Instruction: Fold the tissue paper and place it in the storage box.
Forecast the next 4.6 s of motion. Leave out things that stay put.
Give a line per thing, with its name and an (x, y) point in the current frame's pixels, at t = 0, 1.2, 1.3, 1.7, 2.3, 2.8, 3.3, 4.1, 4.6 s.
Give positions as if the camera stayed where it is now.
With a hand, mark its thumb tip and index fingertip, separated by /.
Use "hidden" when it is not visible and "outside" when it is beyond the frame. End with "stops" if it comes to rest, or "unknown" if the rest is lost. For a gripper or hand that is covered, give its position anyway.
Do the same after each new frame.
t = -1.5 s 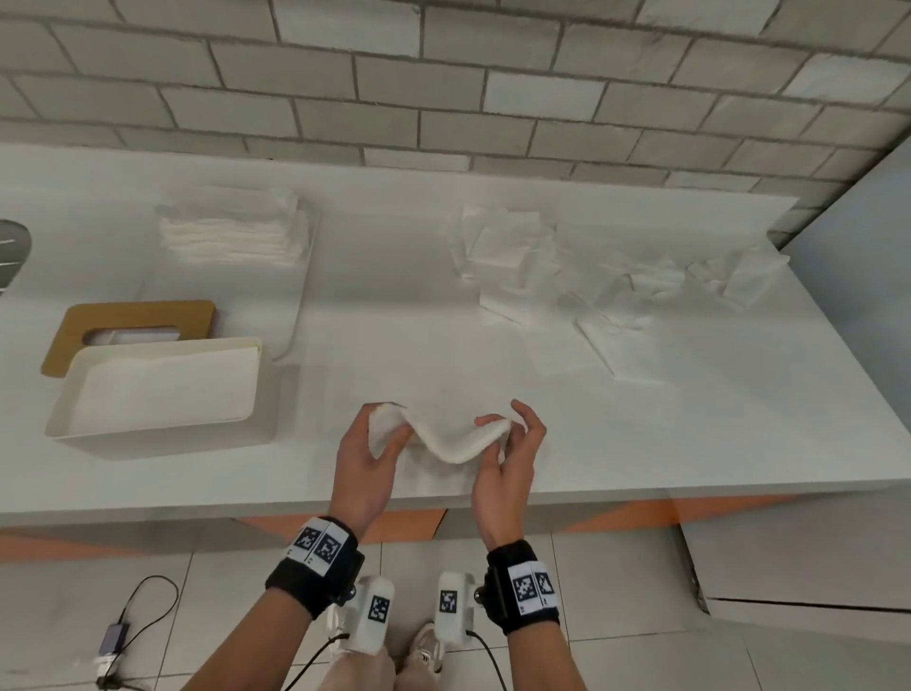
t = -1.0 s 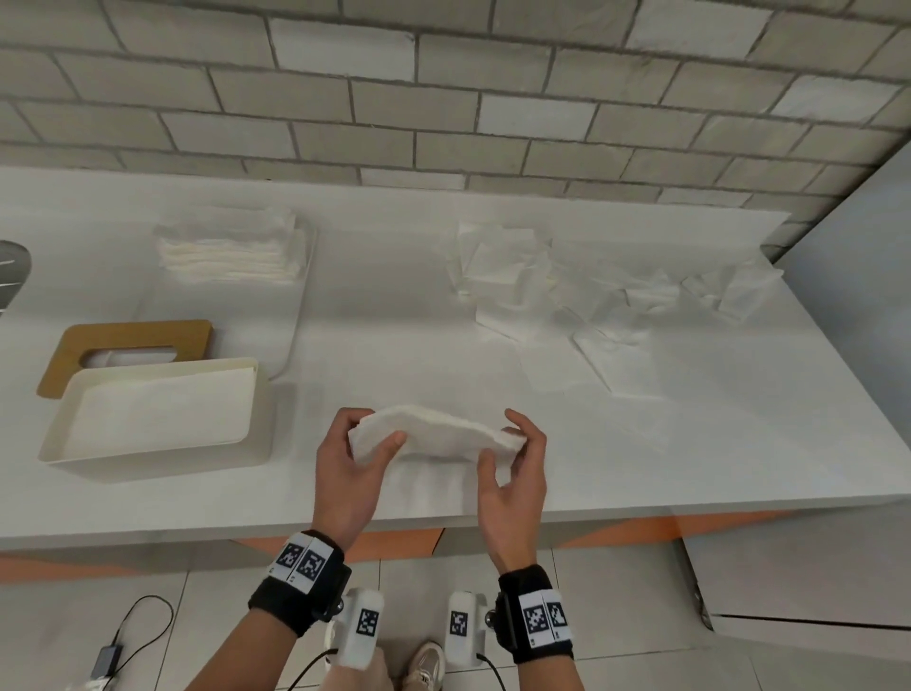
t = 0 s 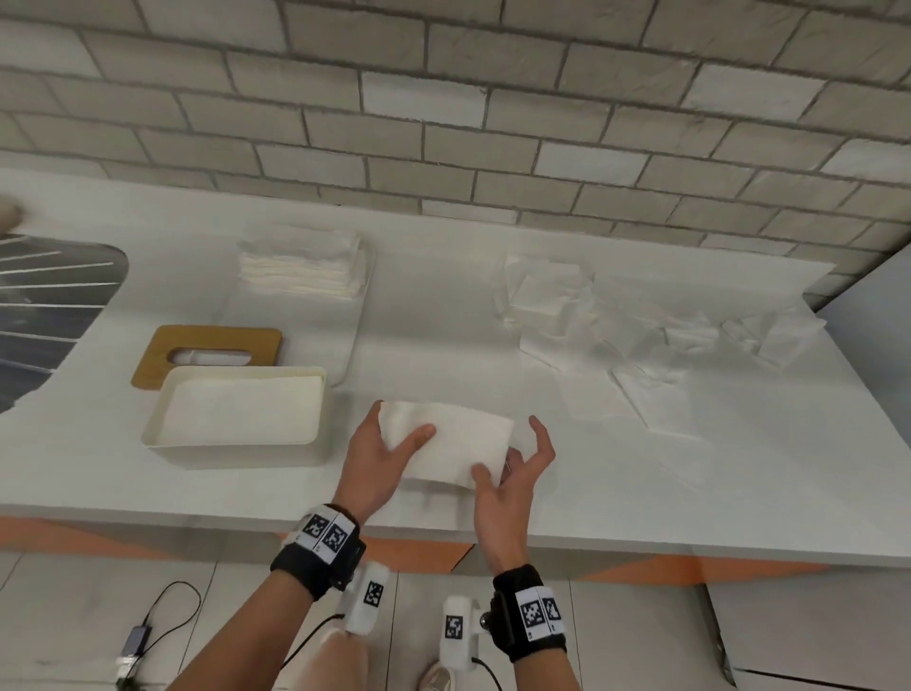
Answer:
stack of folded white tissues: (447, 442) (245, 416) (248, 415) (250, 411) (242, 410) (242, 410) (242, 410) (242, 410) hidden
white tissue sheet: (655, 400) (655, 400) (655, 400) (655, 400) (655, 400) (661, 406) (661, 394) (477, 354) (294, 346)
left hand: (431, 426)/(413, 412) (220, 427)/(217, 415) (197, 425)/(202, 416) (205, 419)/(219, 397) (500, 434)/(500, 431) (656, 418)/(652, 378) (671, 385)/(652, 379) (457, 310)/(473, 325) (218, 343)/(218, 329)
right hand: (484, 470)/(529, 423) (248, 425)/(250, 391) (276, 418)/(263, 391) (295, 413)/(282, 378) (639, 435)/(650, 441) (661, 442)/(674, 439) (719, 416)/(725, 416) (485, 314)/(489, 309) (320, 312)/(332, 309)

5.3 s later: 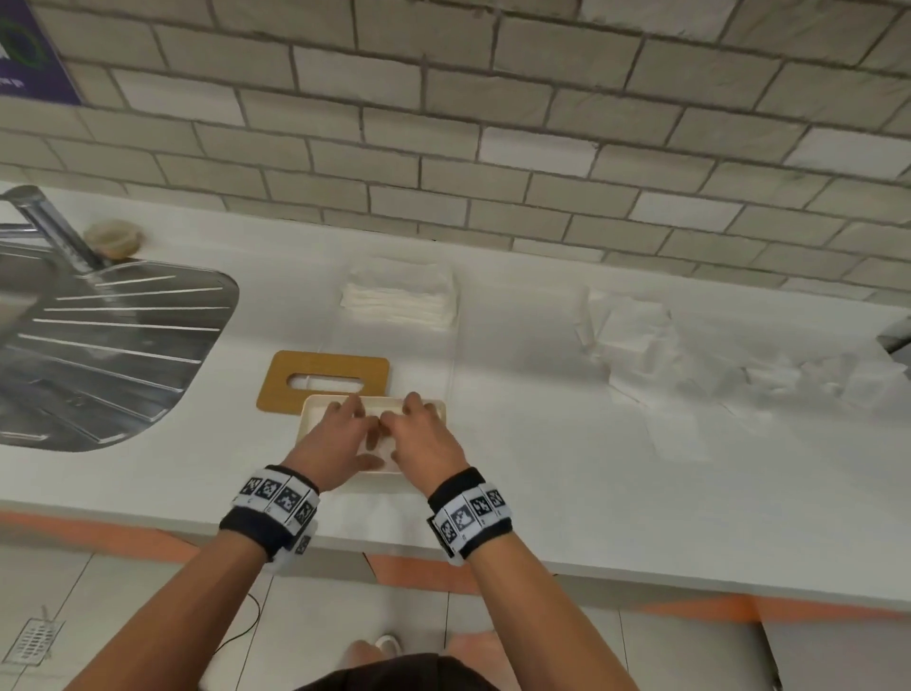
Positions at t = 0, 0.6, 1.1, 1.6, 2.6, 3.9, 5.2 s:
white tissue sheet: (376, 439) (343, 442) (343, 442) (343, 442) (343, 442) hidden hidden
white tissue sheet: hidden (645, 381) (647, 386) (769, 420) (516, 363) (392, 437) (461, 410)
pile of loose white tissues: (655, 353) (655, 353) (655, 353) (655, 353) (655, 353) (655, 353) (715, 408)
left hand: (378, 459)/(371, 440) (538, 426)/(537, 424) (641, 378)/(612, 372) (714, 351)/(710, 349) (483, 383)/(470, 363) (338, 437)/(356, 427) (607, 424)/(588, 402)
right hand: (402, 442)/(388, 426) (654, 421)/(667, 424) (716, 440)/(724, 434) (780, 378)/(782, 369) (550, 325)/(554, 339) (437, 432)/(409, 411) (636, 431)/(636, 401)

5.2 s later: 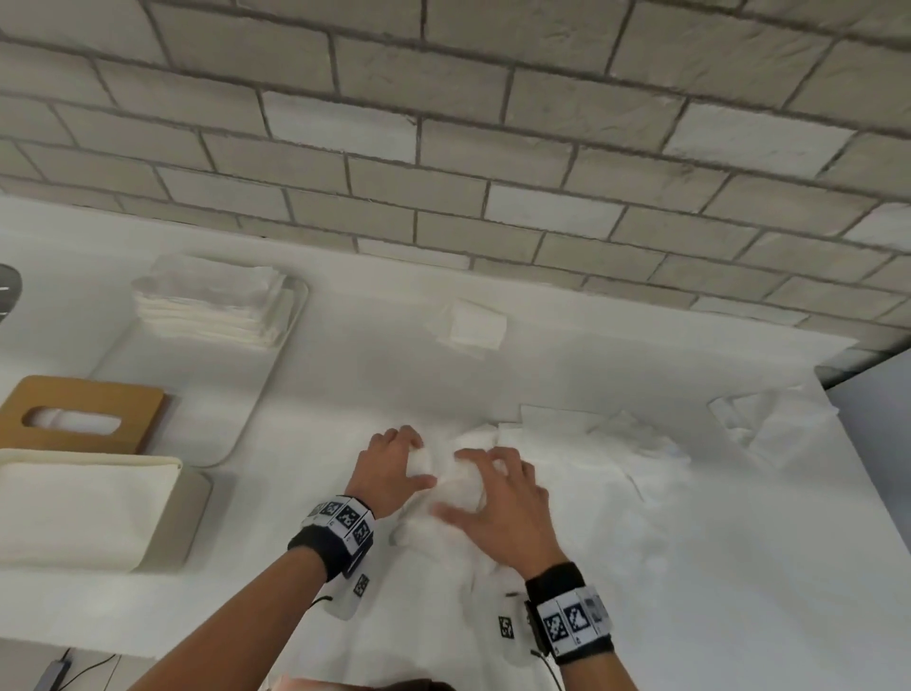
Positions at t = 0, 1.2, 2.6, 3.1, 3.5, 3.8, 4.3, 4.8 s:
pile of loose white tissues: (548, 477) (515, 470) stops
white tissue sheet: hidden (387, 397) (476, 369) (401, 358) (389, 386) (406, 418) (395, 447) (47, 440)
white tissue sheet: hidden hidden hidden (478, 433) (473, 404) (478, 399) hidden hidden
left hand: (434, 481)/(420, 450) (366, 378)/(357, 368) (482, 365)/(482, 373) (366, 324)/(368, 299) (350, 358)/(352, 352) (374, 381)/(405, 376) (348, 336)/(392, 343) (135, 364)/(158, 361)
right hand: (434, 506)/(460, 458) (503, 390)/(533, 424) (480, 376)/(506, 332) (483, 375)/(512, 375) (491, 374)/(485, 366) (505, 365)/(492, 363) (405, 401)/(415, 396) (156, 373)/(219, 314)

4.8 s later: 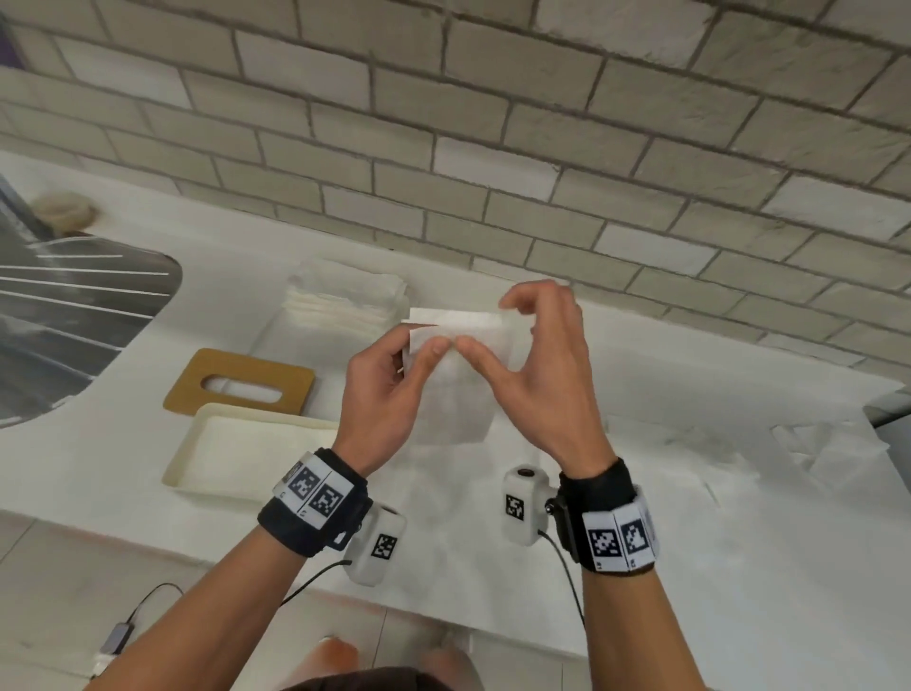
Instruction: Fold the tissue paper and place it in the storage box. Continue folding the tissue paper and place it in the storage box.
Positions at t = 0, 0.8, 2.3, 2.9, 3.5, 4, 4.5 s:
white tissue sheet: (455, 373) (277, 456) (239, 456) stops
white tissue sheet: hidden hidden (569, 431) (486, 407) (501, 386) (502, 390) (337, 373)
white tissue sheet: hidden hidden hidden (555, 430) (604, 400) (541, 392) hidden
left hand: (437, 336)/(445, 336) (194, 454)/(195, 422) (595, 429)/(591, 421) (502, 404)/(501, 401) (524, 378)/(522, 371) (484, 346)/(517, 336) (311, 352)/(301, 334)
right hand: (461, 343)/(500, 306) (315, 459)/(326, 428) (628, 413)/(633, 410) (547, 419)/(584, 401) (603, 391)/(610, 384) (535, 334)/(538, 344) (346, 416)/(396, 361)

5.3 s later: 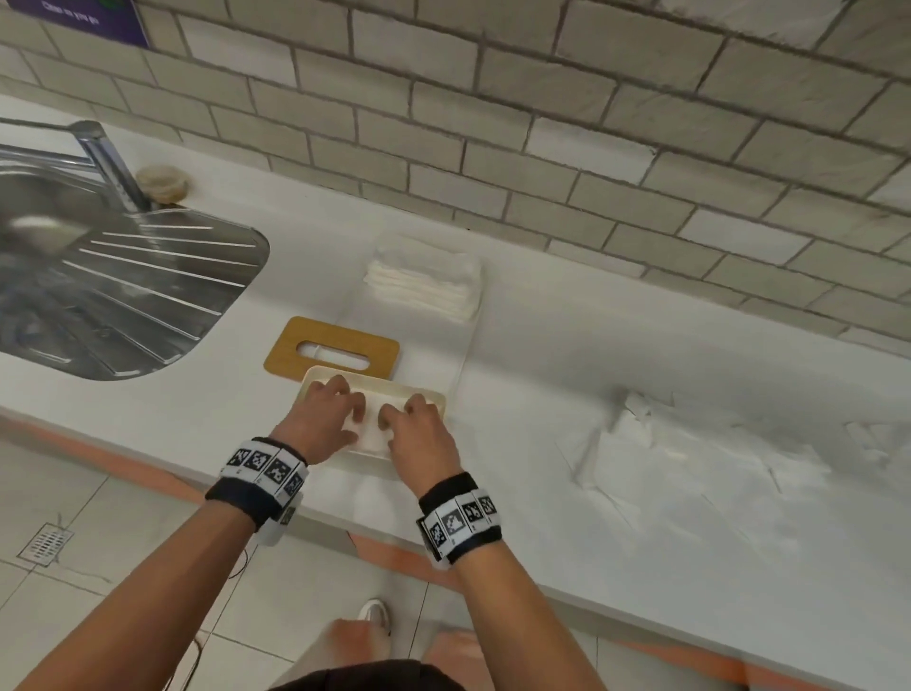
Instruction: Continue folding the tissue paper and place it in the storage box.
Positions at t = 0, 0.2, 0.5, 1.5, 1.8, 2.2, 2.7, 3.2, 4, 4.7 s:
white tissue sheet: (370, 420) (393, 428) (348, 419) (348, 419) (348, 419) (348, 419) hidden hidden hidden hidden
white tissue sheet: hidden hidden hidden (586, 404) (525, 401) (469, 413) (259, 327) (318, 370) (372, 421) (389, 432)
white tissue sheet: hidden hidden hidden (701, 422) (602, 390) (518, 393) (347, 410) (364, 420) hidden hidden
left hand: (353, 435)/(356, 417) (373, 412)/(376, 398) (513, 441)/(518, 437) (610, 383)/(597, 366) (582, 404)/(569, 365) (485, 394)/(488, 372) (214, 276)/(226, 279) (318, 311)/(301, 333) (334, 388)/(332, 361) (369, 410)/(376, 391)
right hand: (401, 431)/(388, 418) (437, 408)/(432, 399) (621, 479)/(635, 445) (714, 417)/(696, 399) (609, 396)/(599, 394) (530, 400)/(519, 392) (349, 374)/(350, 365) (397, 400)/(378, 382) (432, 405)/(428, 405) (435, 411)/(430, 393)

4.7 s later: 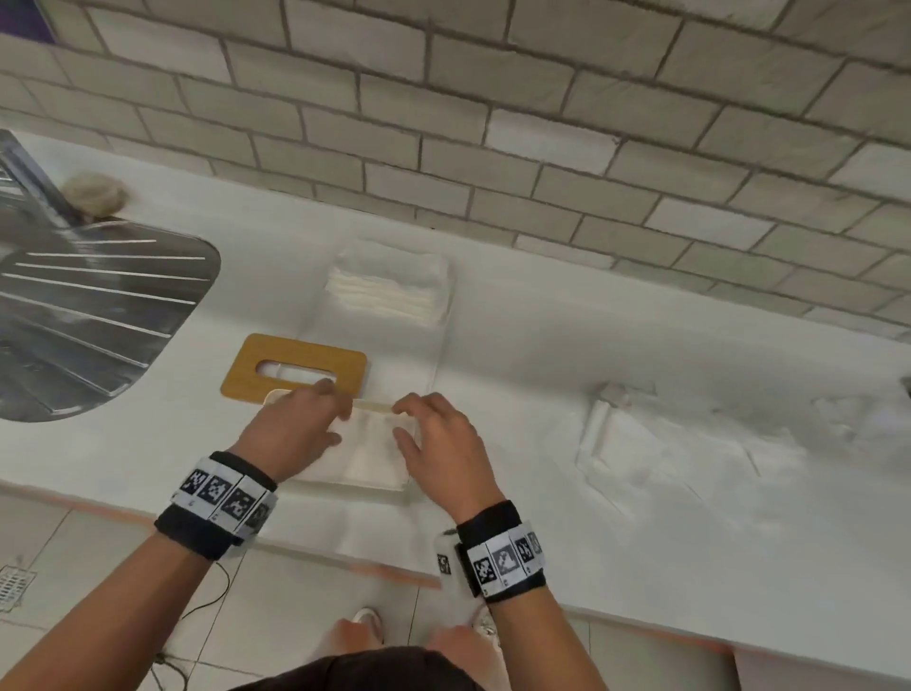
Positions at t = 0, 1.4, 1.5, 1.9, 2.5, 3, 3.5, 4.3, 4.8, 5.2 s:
white tissue sheet: (363, 449) (302, 437) (302, 437) (302, 437) hidden hidden hidden hidden hidden hidden
white tissue sheet: hidden (789, 415) (791, 422) (630, 460) (287, 423) (305, 462) hidden hidden hidden hidden
white tissue sheet: hidden (599, 431) (605, 432) (564, 378) (260, 322) (305, 380) (326, 442) stops
white tissue sheet: hidden hidden hidden hidden hidden hidden hidden hidden (593, 474) (578, 491)
left hand: (335, 434)/(342, 413) (610, 441)/(603, 413) (611, 437)/(610, 418) (567, 363)/(543, 364) (239, 286)/(262, 291) (304, 372)/(325, 356) (301, 434)/(315, 419) (472, 456)/(472, 451) (577, 468)/(569, 466) (544, 467)/(568, 474)
right hand: (405, 431)/(399, 413) (779, 407)/(780, 405) (773, 408)/(778, 406) (624, 445)/(609, 433) (351, 430)/(351, 407) (397, 388)/(416, 361) (385, 442)/(384, 411) (630, 507)/(651, 492) (659, 504)/(659, 509) (615, 512)/(637, 472)

